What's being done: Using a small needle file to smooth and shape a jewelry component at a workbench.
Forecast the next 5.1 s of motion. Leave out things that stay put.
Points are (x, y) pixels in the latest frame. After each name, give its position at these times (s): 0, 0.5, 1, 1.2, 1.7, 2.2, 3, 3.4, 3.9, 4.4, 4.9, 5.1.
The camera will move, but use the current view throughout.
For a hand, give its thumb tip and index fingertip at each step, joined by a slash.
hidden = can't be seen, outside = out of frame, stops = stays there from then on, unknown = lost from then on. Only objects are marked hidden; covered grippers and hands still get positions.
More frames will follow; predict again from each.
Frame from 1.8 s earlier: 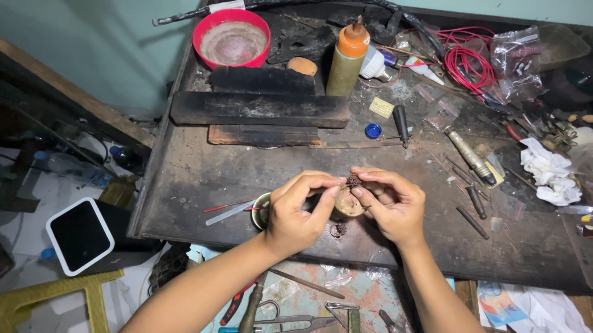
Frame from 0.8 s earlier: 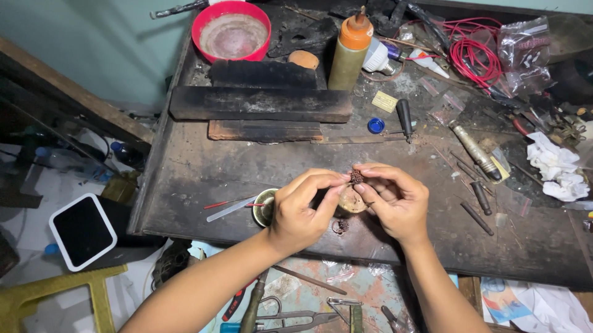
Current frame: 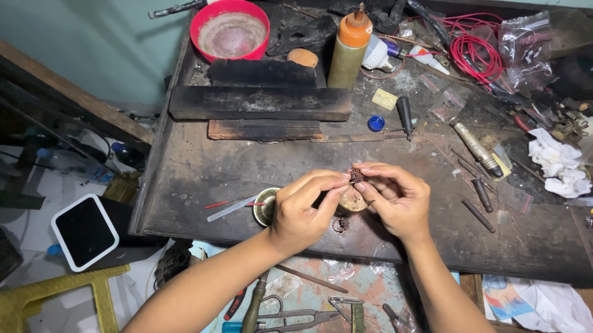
left hand: (345, 183)/(346, 184) (341, 185)/(348, 188) (343, 186)/(350, 190) (344, 186)/(349, 189) (340, 179)/(346, 179) (333, 171)/(336, 169) (339, 175)/(341, 173) (341, 176)/(344, 178) (341, 176)/(347, 180) (342, 180)/(347, 184) stops

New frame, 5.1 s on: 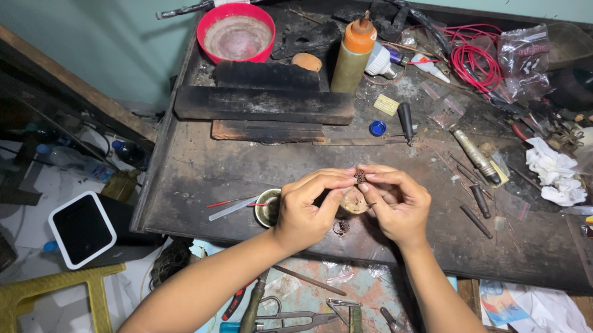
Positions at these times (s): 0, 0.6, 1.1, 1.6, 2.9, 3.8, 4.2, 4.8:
left hand: (346, 182)/(351, 184) (336, 171)/(339, 167) (343, 175)/(345, 171) (344, 178)/(346, 176) (348, 183)/(351, 187) (342, 178)/(342, 176) (343, 177)/(343, 176) (347, 182)/(349, 185)

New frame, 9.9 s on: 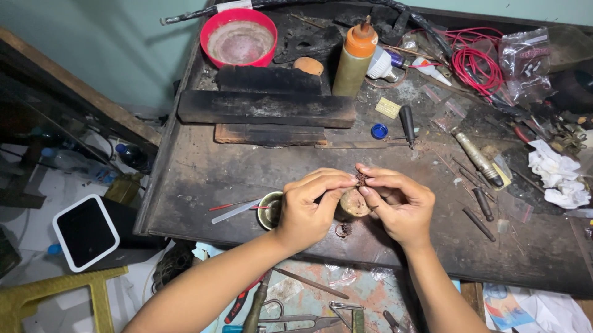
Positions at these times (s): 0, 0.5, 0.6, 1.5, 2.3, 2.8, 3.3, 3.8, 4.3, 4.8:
small ornate copper jewelry piece: (360, 179) (361, 180) (361, 179) (360, 179) (360, 178) (370, 175) (378, 179) (379, 182) (375, 181) (368, 183)
thin needle file: hidden hidden hidden hidden hidden (347, 181) (362, 189) (355, 187) (358, 186) hidden
left hand: (346, 181)/(353, 186) (348, 184)/(354, 189) (348, 184)/(354, 190) (349, 187)/(355, 191) (351, 189)/(355, 193) (335, 177)/(339, 175) (350, 194)/(355, 196) (344, 185)/(347, 186) (347, 187)/(347, 187) (352, 188)/(355, 188)
right hand: (359, 188)/(367, 183) (359, 187)/(367, 183) (359, 187)/(368, 183) (360, 187)/(367, 183) (358, 188)/(367, 183) (371, 181)/(380, 168) (373, 188)/(391, 171) (371, 190)/(392, 176) (366, 191)/(386, 180) (367, 193)/(383, 178)

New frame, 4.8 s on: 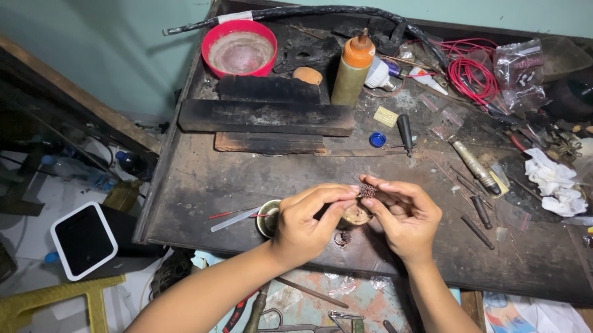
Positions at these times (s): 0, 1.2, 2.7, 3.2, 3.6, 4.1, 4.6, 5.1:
right hand: (366, 201)/(381, 186) (364, 199)/(373, 192) (359, 200)/(367, 192) (362, 200)/(367, 191) (363, 200)/(369, 190) (364, 199)/(368, 190) (364, 198)/(367, 191) (365, 196)/(367, 185)

